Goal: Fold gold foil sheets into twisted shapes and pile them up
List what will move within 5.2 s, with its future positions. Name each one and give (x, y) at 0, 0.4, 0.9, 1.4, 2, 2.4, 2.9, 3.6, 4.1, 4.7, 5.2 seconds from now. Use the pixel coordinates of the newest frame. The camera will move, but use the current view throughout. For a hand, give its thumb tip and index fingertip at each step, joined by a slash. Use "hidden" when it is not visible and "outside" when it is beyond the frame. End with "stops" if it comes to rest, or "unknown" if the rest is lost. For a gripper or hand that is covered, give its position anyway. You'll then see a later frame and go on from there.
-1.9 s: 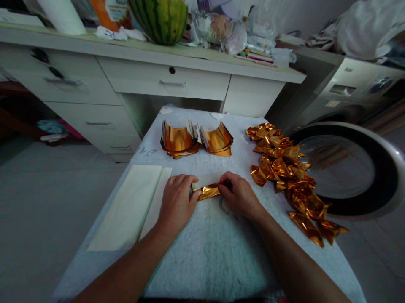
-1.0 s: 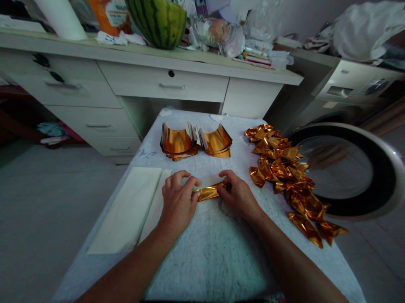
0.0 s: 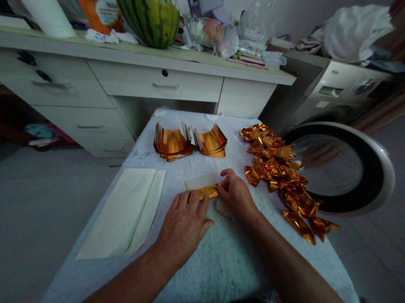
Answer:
gold foil sheet with white backing: (204, 189) (201, 191) stops
left hand: (208, 219)/(207, 197) (207, 218)/(209, 198) (195, 226)/(198, 204) (194, 226)/(196, 204) (180, 185)/(186, 184) (188, 184)/(188, 184) (191, 183)/(195, 183) (186, 179)/(191, 178) (185, 195)/(188, 199) (192, 202)/(199, 199) (189, 217)/(194, 203)
right hand: (220, 187)/(220, 177) (213, 190)/(206, 190) (208, 192)/(202, 190) (199, 195)/(200, 190) (198, 205)/(189, 195) (196, 209)/(190, 195) (197, 208)/(190, 195) (196, 210)/(190, 196) (196, 210)/(189, 193) (204, 192)/(200, 194) (194, 196)/(201, 186)

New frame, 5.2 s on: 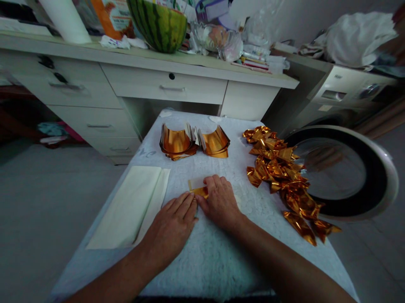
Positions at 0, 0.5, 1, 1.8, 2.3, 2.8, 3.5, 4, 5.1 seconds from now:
left hand: (192, 214)/(197, 202) (193, 216)/(196, 204) (191, 214)/(195, 204) (202, 204)/(201, 199) (193, 198)/(201, 195) (201, 193)/(206, 187) (205, 200)/(208, 202) (205, 194)/(207, 200) (203, 195)/(203, 200)
right hand: (197, 195)/(204, 185) (212, 193)/(216, 166) (224, 191)/(223, 165) (223, 198)/(213, 193) (223, 193)/(215, 191) (220, 195)/(213, 195) (213, 202)/(213, 202) (215, 196)/(214, 198) (215, 195)/(217, 198)

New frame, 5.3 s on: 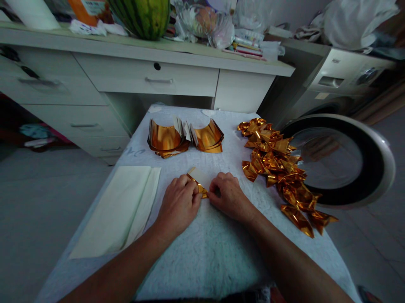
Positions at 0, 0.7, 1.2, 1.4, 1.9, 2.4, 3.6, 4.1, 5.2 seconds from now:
left hand: (197, 193)/(197, 197) (192, 195)/(198, 196) (198, 194)/(199, 197) (197, 193)/(198, 198) (196, 193)/(197, 199) (194, 193)/(195, 197) (195, 195)/(205, 194) (194, 195)/(206, 194) (187, 182)/(189, 167)
right hand: (210, 192)/(212, 195) (210, 192)/(212, 195) (211, 192)/(211, 195) (210, 191)/(212, 195) (211, 191)/(212, 195) (211, 191)/(212, 195) (209, 193)/(210, 178) (217, 195)/(213, 172) (210, 195)/(210, 177)

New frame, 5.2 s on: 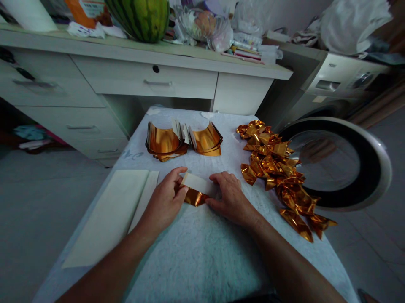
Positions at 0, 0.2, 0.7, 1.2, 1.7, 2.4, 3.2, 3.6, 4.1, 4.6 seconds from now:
gold foil sheet with white backing: (197, 190) (195, 183) (200, 182) (204, 184) (206, 189) (204, 188) (201, 189) stops
left hand: (186, 186)/(188, 170) (187, 183)/(187, 172) (194, 187)/(191, 177) (190, 198)/(201, 186) (196, 204)/(210, 198) (199, 205)/(202, 210) (195, 202)/(195, 207) (194, 203)/(195, 208) (193, 198)/(192, 205) (192, 200)/(192, 206)
right hand: (209, 199)/(209, 181) (212, 190)/(217, 167) (213, 181)/(214, 181) (217, 178)/(218, 177) (215, 186)/(210, 184) (214, 201)/(204, 198) (207, 203)/(203, 201) (206, 201)/(203, 202) (205, 197)/(205, 200) (205, 197)/(205, 200)

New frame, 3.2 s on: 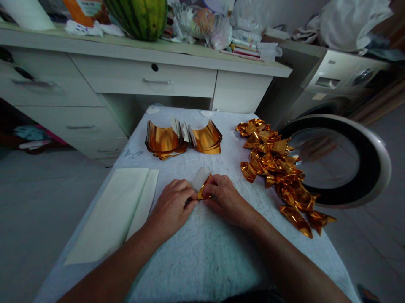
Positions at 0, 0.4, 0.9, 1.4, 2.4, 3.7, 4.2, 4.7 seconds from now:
left hand: (195, 200)/(195, 204) (194, 200)/(195, 205) (193, 196)/(192, 203) (192, 198)/(192, 204) (191, 199)/(191, 203) (192, 197)/(199, 194) stops
right hand: (207, 201)/(203, 199) (206, 199)/(203, 200) (205, 195)/(205, 198) (205, 195)/(205, 198) (204, 194)/(205, 194) (200, 196)/(203, 192) (207, 195)/(198, 183) (214, 196)/(200, 182)

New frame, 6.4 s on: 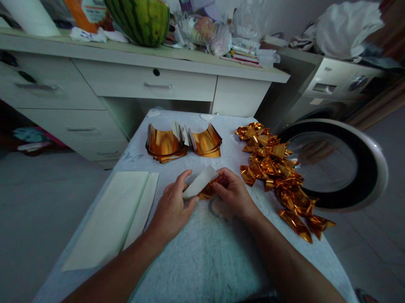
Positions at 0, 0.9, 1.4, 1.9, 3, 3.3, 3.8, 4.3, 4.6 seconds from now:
left hand: (193, 197)/(191, 172) (184, 181)/(181, 182) (196, 191)/(193, 169) (192, 187)/(194, 172) (190, 192)/(198, 181) (192, 195)/(201, 183) (191, 197)/(203, 186) (190, 199)/(195, 201) (192, 201)/(193, 204)
right hand: (211, 185)/(212, 181) (206, 195)/(208, 190) (205, 195)/(210, 181) (216, 190)/(211, 179) (203, 205)/(198, 208) (202, 201)/(200, 203) stops

